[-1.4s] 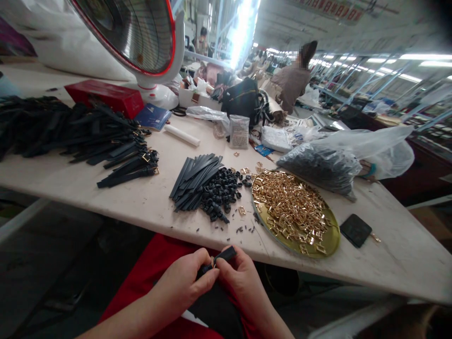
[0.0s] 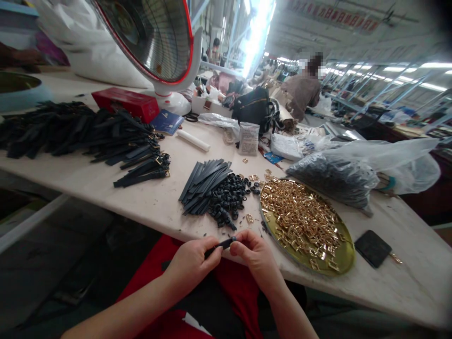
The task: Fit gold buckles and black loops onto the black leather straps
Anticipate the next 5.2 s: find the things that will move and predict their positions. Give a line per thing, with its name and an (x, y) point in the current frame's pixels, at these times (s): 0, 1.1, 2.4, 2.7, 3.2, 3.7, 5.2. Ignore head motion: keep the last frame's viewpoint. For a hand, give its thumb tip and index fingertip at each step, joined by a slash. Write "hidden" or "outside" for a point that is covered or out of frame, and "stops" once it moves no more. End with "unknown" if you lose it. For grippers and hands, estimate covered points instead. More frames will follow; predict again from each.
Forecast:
black leather strap: (220, 247) (214, 261) (209, 293) (207, 287) (209, 271) (203, 258) (140, 185)
gold buckle: (234, 240) (223, 250) (227, 300) (221, 292) hidden hidden hidden
left hand: (220, 248)/(218, 261) (220, 256)/(212, 256) (207, 303)/(200, 323) (200, 298)/(198, 312) (199, 274)/(208, 283) (195, 250)/(196, 260) (210, 233)/(212, 231)
right hand: (230, 244)/(236, 245) (221, 259)/(222, 260) (218, 301)/(210, 285) (212, 292)/(205, 276) unknown

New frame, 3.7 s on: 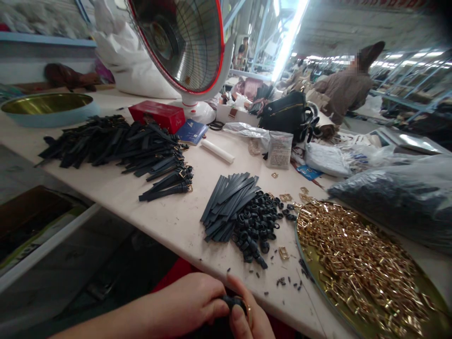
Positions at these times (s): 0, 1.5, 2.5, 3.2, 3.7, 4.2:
black leather strap: (232, 303) (164, 199) stops
black leather strap: hidden (237, 271) (245, 295) (214, 310) (246, 306) (260, 294)
small black loop: hidden hidden (259, 289) (260, 315) (263, 299) hidden
left hand: (225, 300)/(225, 312) (244, 279)/(244, 271) (247, 296)/(241, 312) (237, 314)/(229, 324) (246, 312)/(239, 331) (252, 301)/(253, 281)

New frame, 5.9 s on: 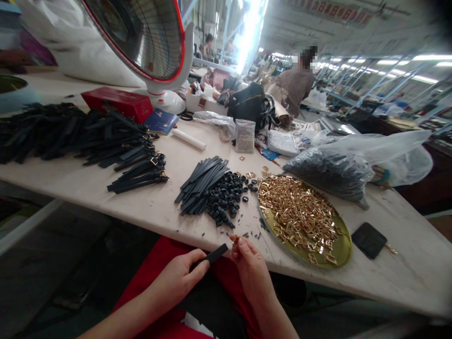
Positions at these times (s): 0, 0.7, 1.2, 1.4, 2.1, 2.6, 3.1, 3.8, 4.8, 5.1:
black leather strap: (210, 257) (218, 247) (217, 257) (219, 265) (210, 241) (218, 239) (210, 239) (203, 247) (215, 247) (216, 254)
gold buckle: (234, 239) (220, 245) (213, 254) (214, 266) hidden hidden hidden hidden hidden (214, 256)
small black loop: hidden hidden hidden hidden hidden (232, 231) (228, 236) (213, 242) (220, 244) (221, 251)
left hand: (211, 262)/(210, 271) (217, 255)/(219, 258) (216, 262)/(211, 272) (219, 275)/(209, 283) (213, 242)/(210, 253) (221, 238)/(220, 251) (211, 239)/(208, 251) (201, 249)/(200, 260) (220, 249)/(221, 258) (213, 258)/(220, 245)
right hand: (241, 239)/(233, 237) (221, 247)/(218, 249) (223, 255)/(223, 263) (219, 265)/(223, 270) (233, 223)/(232, 226) (233, 228)/(225, 231) (230, 237)/(226, 234) (213, 236)/(207, 240) (225, 243)/(219, 240) (227, 248)/(218, 245)

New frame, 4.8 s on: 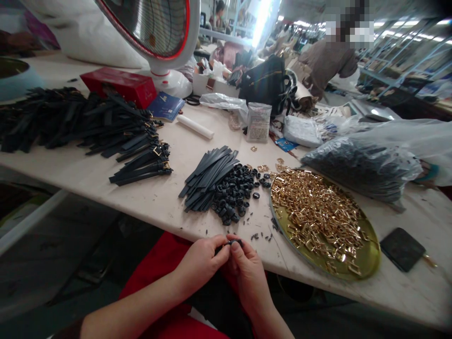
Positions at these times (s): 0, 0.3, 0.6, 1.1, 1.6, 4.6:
black leather strap: (225, 246) (225, 255) (224, 265) (213, 279) (216, 267) (151, 163)
gold buckle: hidden (224, 254) (222, 253) (220, 263) (236, 257) (174, 151)
left hand: (230, 249)/(230, 258) (222, 259)/(230, 244) (218, 272)/(222, 258) (220, 278)/(216, 265) (225, 274)/(222, 269) (204, 164)/(202, 164)
right hand: (235, 243)/(229, 237) (237, 249)/(228, 243) (224, 266)/(222, 255) (226, 276)/(217, 272) (230, 261)/(232, 267) unknown

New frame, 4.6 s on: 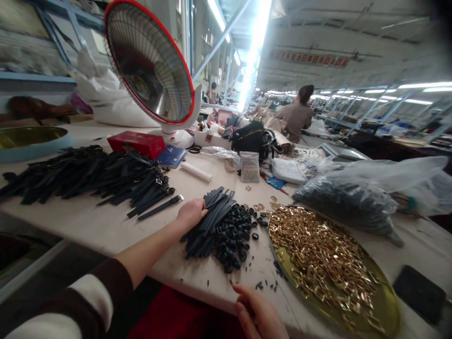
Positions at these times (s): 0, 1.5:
black leather strap: (208, 202) (238, 276)
left hand: (208, 209)/(206, 209) (238, 280)/(235, 296)

